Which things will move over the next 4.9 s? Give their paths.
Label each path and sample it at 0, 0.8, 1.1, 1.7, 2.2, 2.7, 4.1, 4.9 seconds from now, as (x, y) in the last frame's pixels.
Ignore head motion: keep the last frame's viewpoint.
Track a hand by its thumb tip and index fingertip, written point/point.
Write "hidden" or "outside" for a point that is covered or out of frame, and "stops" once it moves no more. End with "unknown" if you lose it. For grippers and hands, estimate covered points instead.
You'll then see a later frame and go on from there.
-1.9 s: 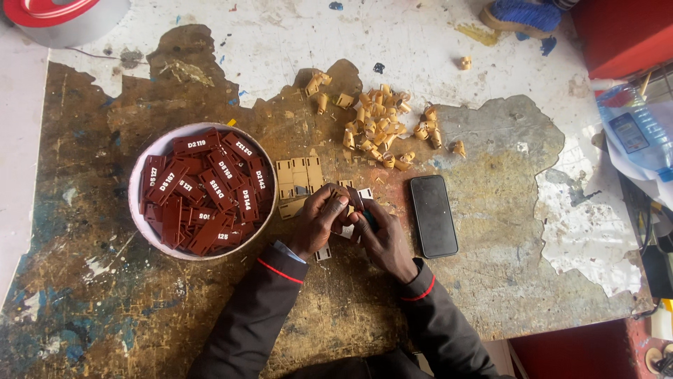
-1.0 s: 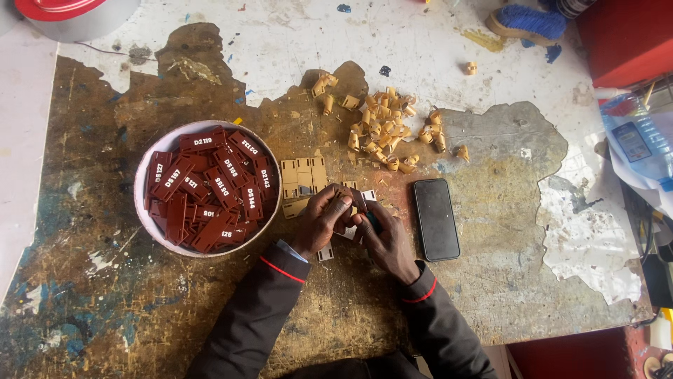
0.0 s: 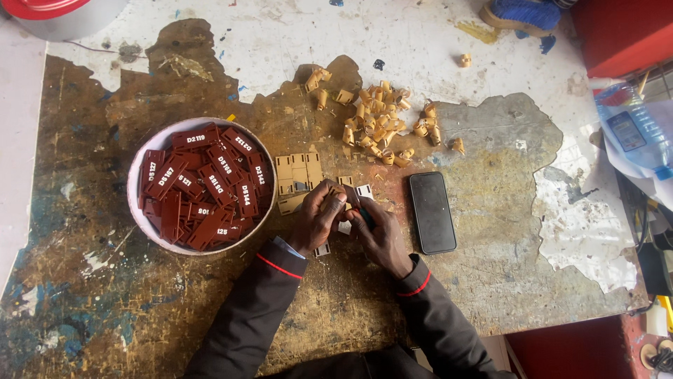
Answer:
teal-handled utility knife: (361, 210) (362, 215) (368, 210) (382, 202) (369, 211) (367, 210) (393, 209) (385, 209)
maroon number tag D5 133: (341, 200) (339, 204) (333, 201) (332, 199) (336, 201) (337, 201) (351, 214) (347, 213)
left hand: (345, 192)/(349, 198) (346, 198)/(350, 185) (329, 179)/(351, 201) (330, 181)/(351, 188) (336, 182)/(355, 191) (336, 182)/(355, 191) (350, 201)/(365, 186) (355, 211)/(368, 202)
right hand: (349, 211)/(346, 209) (350, 219)/(346, 199) (359, 213)/(355, 199) (370, 200)/(372, 189) (352, 208)/(357, 190) (354, 211)/(355, 193) (370, 206)/(381, 186) (367, 211)/(369, 194)

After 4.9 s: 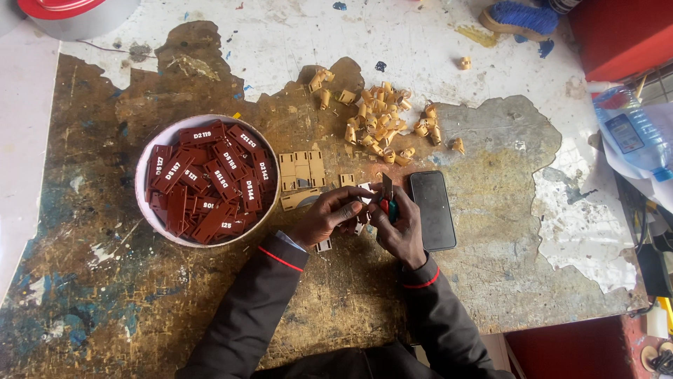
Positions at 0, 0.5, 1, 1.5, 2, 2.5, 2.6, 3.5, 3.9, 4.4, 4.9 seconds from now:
teal-handled utility knife: (389, 203) (393, 203) (398, 203) (388, 206) (385, 209) (386, 211) (387, 211) (380, 218) (389, 220) (417, 199) (421, 192)
maroon number tag D5 133: (351, 207) (348, 207) (347, 205) (353, 206) (354, 204) (355, 204) (356, 205) (344, 191) (328, 177) (325, 179) (323, 180)
curled tan backing paper: (370, 196) (373, 195) (371, 198) (369, 196) (368, 200) (371, 205) (372, 205) (352, 204) (376, 210) (416, 200) (460, 190)
left hand: (360, 206)/(372, 197) (350, 194)/(365, 186) (350, 191)/(366, 183) (360, 202)/(371, 191) (356, 196)/(368, 189) (360, 201)/(370, 191) (360, 202)/(370, 193) (340, 179)/(351, 170) (324, 170)/(335, 161) (322, 168)/(330, 157) (318, 168)/(331, 159)
right hand: (371, 205)/(374, 189) (369, 202)/(376, 184) (372, 200)/(383, 183) (369, 200)/(374, 192) (364, 202)/(370, 195) (365, 203)/(373, 191) (366, 204)/(375, 191) (362, 207)/(365, 200) (365, 209)/(371, 199) (401, 187)/(406, 174) (401, 181)/(410, 166)

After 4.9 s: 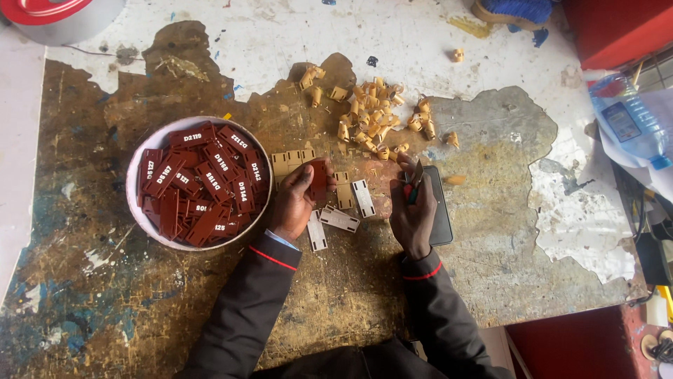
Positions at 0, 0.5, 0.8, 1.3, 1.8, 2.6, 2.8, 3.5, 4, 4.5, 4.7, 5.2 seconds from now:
teal-handled utility knife: (414, 189) (399, 194) (396, 194) (384, 194) (379, 196) (355, 211) (357, 211) (359, 219) (346, 218) (348, 216) stops
maroon number tag D5 133: (317, 179) (197, 153) (172, 150) stops
maroon slotted tag with backing: (344, 189) (344, 189) (344, 189) (344, 189) (332, 201) (322, 205) (323, 204) (323, 199) stops
left hand: (311, 168)/(325, 158) (211, 156)/(209, 134) (210, 166)/(213, 139) (352, 215)/(345, 174) (341, 196)/(344, 175) (323, 183)/(324, 180) (307, 179)/(320, 175) (320, 181)/(332, 185) (329, 194)/(336, 195) (331, 193)/(337, 195) (329, 192)/(334, 195) (329, 192)/(333, 199)
right hand: (394, 178)/(403, 163) (382, 185)/(385, 175) (377, 188)/(381, 175) (367, 191)/(375, 171) (362, 196)/(370, 176) (334, 220)/(340, 191) (338, 219)/(344, 193) (365, 202)/(355, 186) (340, 201)/(333, 211) stops

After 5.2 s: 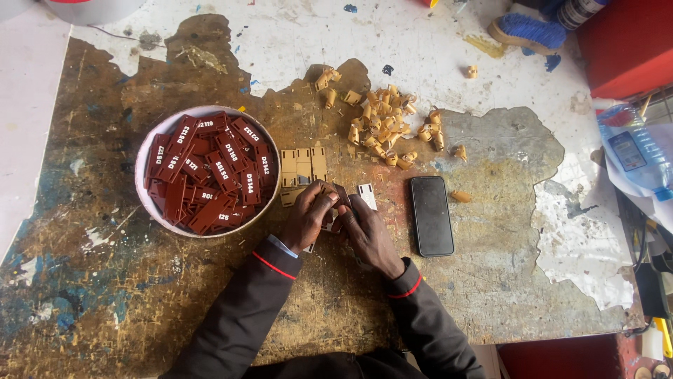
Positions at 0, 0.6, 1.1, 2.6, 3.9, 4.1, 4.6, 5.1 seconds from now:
maroon slotted tag with backing: (331, 198) (331, 198) (331, 199) (330, 201) (328, 202) (331, 203) (330, 206) (336, 220)
left hand: (334, 194)/(337, 201) (335, 195)/(338, 200) (335, 195)/(339, 202) (333, 191)/(335, 200) (334, 195)/(336, 192) (333, 191)/(340, 194) (332, 193)/(341, 206) (339, 214)/(352, 199)
right hand: (344, 208)/(336, 212) (342, 208)/(334, 213) (341, 209)/(335, 212) (343, 211)/(339, 217) (341, 221)/(338, 224) (346, 215)/(340, 218) (350, 212)/(346, 220) (351, 215)/(358, 223)

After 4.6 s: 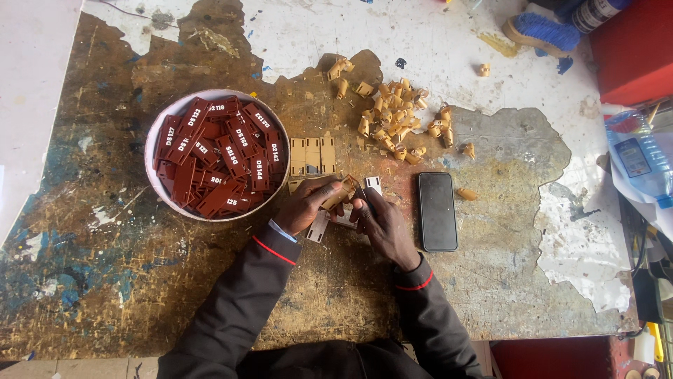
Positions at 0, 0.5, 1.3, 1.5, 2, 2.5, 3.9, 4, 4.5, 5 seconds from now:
teal-handled utility knife: (365, 204) (367, 203) hidden hidden hidden hidden (401, 181) (389, 187) (361, 202) (361, 203)
maroon slotted tag with backing: (339, 195) (345, 209) (347, 210) (346, 205) (340, 189) (328, 178) (325, 182) (325, 183) (333, 190) (334, 192)
left hand: (341, 182)/(350, 196) (348, 203)/(361, 189) (349, 209)/(362, 191) (347, 203)/(359, 184) (339, 186)/(347, 168) (328, 171)/(333, 154) (339, 180)/(342, 173) (336, 178)/(342, 177) (341, 187)/(347, 181) (343, 190)/(349, 183)
right hand: (359, 201)/(354, 209) (360, 205)/(366, 213) (364, 208)/(374, 223) (365, 208)/(373, 222) (367, 211)/(370, 223) (373, 205)/(367, 216) (388, 170)/(394, 154) (383, 177)/(379, 162) (357, 190)/(349, 200) (356, 191)/(350, 200)

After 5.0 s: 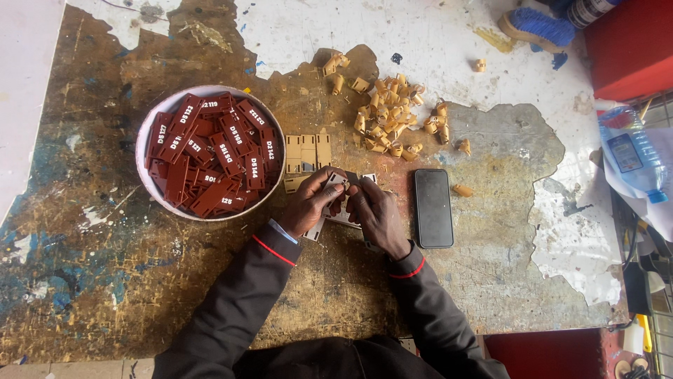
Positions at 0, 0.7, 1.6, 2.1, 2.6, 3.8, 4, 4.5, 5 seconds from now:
teal-handled utility knife: (360, 200) (359, 200) (351, 195) (353, 191) (353, 191) (347, 193) (347, 193) (353, 189) (362, 194)

